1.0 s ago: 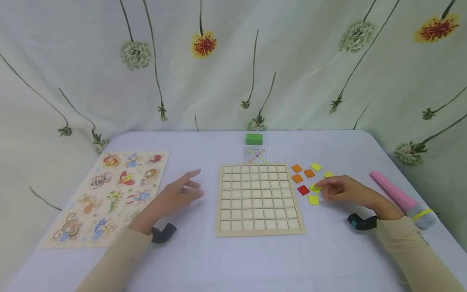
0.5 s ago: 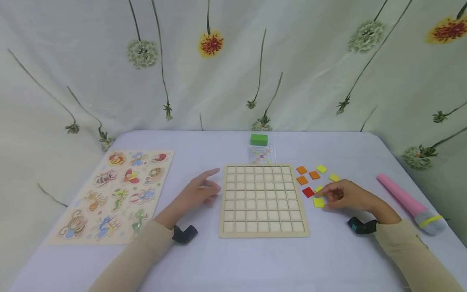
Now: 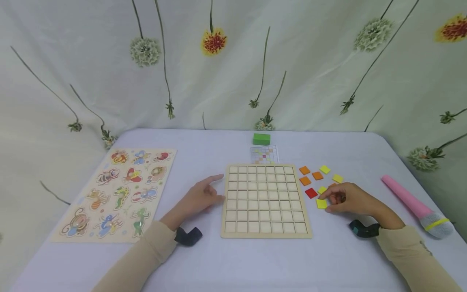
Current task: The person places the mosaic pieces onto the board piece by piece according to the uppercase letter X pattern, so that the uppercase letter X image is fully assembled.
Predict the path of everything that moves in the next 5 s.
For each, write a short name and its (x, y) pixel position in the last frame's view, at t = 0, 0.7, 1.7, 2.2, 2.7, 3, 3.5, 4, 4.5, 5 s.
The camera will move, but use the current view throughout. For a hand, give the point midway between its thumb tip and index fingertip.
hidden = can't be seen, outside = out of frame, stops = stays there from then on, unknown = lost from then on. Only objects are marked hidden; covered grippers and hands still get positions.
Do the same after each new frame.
yellow square tile: (322, 204) (322, 197) (300, 182) (285, 177) (270, 175) (262, 173) (252, 175) (244, 175) stops
right hand: (313, 205) (312, 199) (292, 183) (277, 179) (263, 176) (255, 174) (244, 176) (237, 176) stops

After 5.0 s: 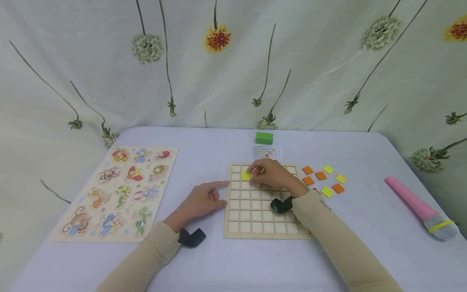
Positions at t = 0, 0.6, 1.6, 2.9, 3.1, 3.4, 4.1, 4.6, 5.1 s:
orange square tile: (308, 181) (308, 181) (308, 181) (308, 180) (309, 180) (307, 177) (296, 173) (288, 175) (284, 176)
right hand: (240, 177) (256, 178) (295, 173) (301, 181) (302, 181) (300, 178) (288, 174) (280, 175) (277, 176)

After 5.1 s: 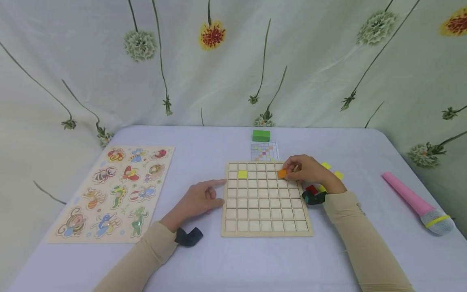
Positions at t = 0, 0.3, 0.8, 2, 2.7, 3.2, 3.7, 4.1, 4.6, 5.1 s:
yellow square tile: (322, 188) (322, 188) (322, 188) (322, 188) (322, 188) (322, 188) (324, 189) (319, 183) (306, 178) (292, 179)
right hand: (275, 174) (274, 174) (274, 174) (299, 176) (315, 185) (316, 189) (316, 189) (311, 184) (300, 179) (285, 181)

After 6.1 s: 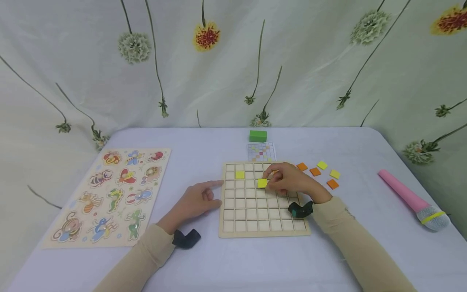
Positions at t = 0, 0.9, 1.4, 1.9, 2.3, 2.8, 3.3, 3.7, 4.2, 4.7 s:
yellow square tile: (263, 183) (250, 183) stops
right hand: (256, 184) (244, 183) (243, 183) (245, 182) (256, 175) (277, 161) (294, 160) (294, 164) stops

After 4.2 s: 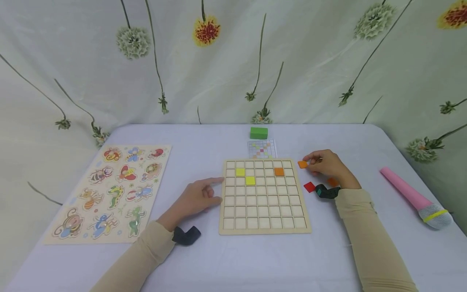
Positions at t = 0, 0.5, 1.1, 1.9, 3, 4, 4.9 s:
orange square tile: (303, 164) (302, 162) (293, 164) (278, 173) (271, 180) stops
right hand: (296, 165) (296, 164) (285, 165) (272, 174) (264, 181) (278, 180) (302, 188)

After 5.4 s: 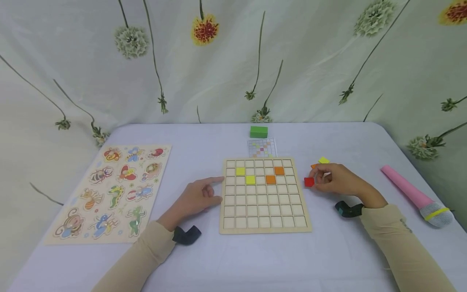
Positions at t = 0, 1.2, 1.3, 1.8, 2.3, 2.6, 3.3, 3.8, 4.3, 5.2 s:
red square tile: (309, 182) (277, 187) (275, 187) (265, 188) (261, 188) stops
orange square tile: (334, 181) (334, 181) (334, 181) (334, 181) (334, 181) (334, 181) (334, 181) (334, 181) (334, 181) (322, 177)
right hand: (303, 185) (271, 188) (269, 189) (258, 189) (254, 190) (254, 191) (281, 183) (311, 173) (326, 178) (317, 178)

